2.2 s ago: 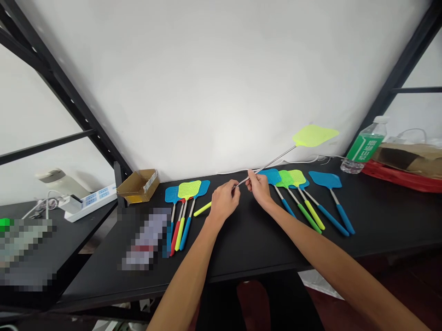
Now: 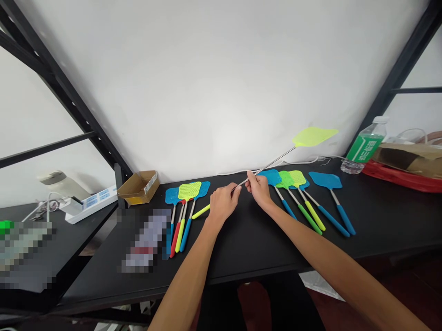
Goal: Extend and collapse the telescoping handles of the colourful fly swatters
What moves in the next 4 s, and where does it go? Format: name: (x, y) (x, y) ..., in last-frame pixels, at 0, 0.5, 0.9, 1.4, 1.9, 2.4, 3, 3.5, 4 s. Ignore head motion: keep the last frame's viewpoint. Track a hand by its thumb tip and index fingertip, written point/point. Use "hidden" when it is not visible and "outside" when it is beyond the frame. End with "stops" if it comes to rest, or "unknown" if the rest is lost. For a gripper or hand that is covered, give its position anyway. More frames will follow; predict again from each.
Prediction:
right hand: (249, 171)/(246, 187) (249, 171)/(246, 187) (248, 171)/(246, 187) (248, 171)/(246, 188) (249, 170)/(247, 187) (257, 167)/(254, 182) (253, 168)/(249, 184) (252, 169)/(249, 185) (250, 170)/(246, 187)

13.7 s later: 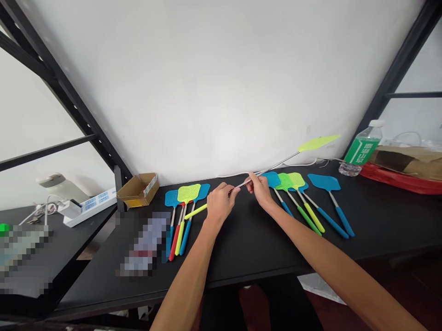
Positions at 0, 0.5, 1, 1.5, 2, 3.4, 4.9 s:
neon yellow telescoping fly swatter: (262, 173) (263, 172) (262, 172) (259, 173) (259, 174) (255, 178) (256, 180)
right hand: (250, 171)/(245, 184) (247, 172)/(242, 189) (248, 172)/(241, 190) (246, 173)/(241, 193) (243, 176)/(241, 198) (249, 173)/(249, 187) (244, 175)/(241, 190)

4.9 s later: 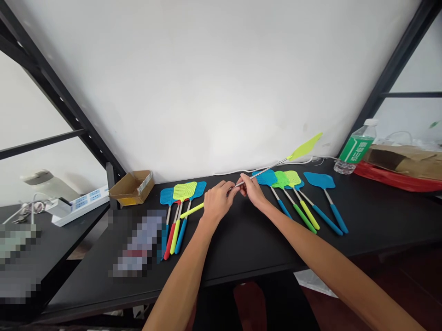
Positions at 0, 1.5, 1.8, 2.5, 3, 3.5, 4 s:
neon yellow telescoping fly swatter: (253, 177) (254, 179) (254, 179) (253, 179) (253, 179) (258, 175) (271, 169)
right hand: (241, 173)/(238, 188) (248, 171)/(243, 189) (247, 172)/(243, 189) (247, 172)/(245, 188) (246, 172)/(245, 188) (244, 171)/(244, 186) (265, 162)/(263, 176)

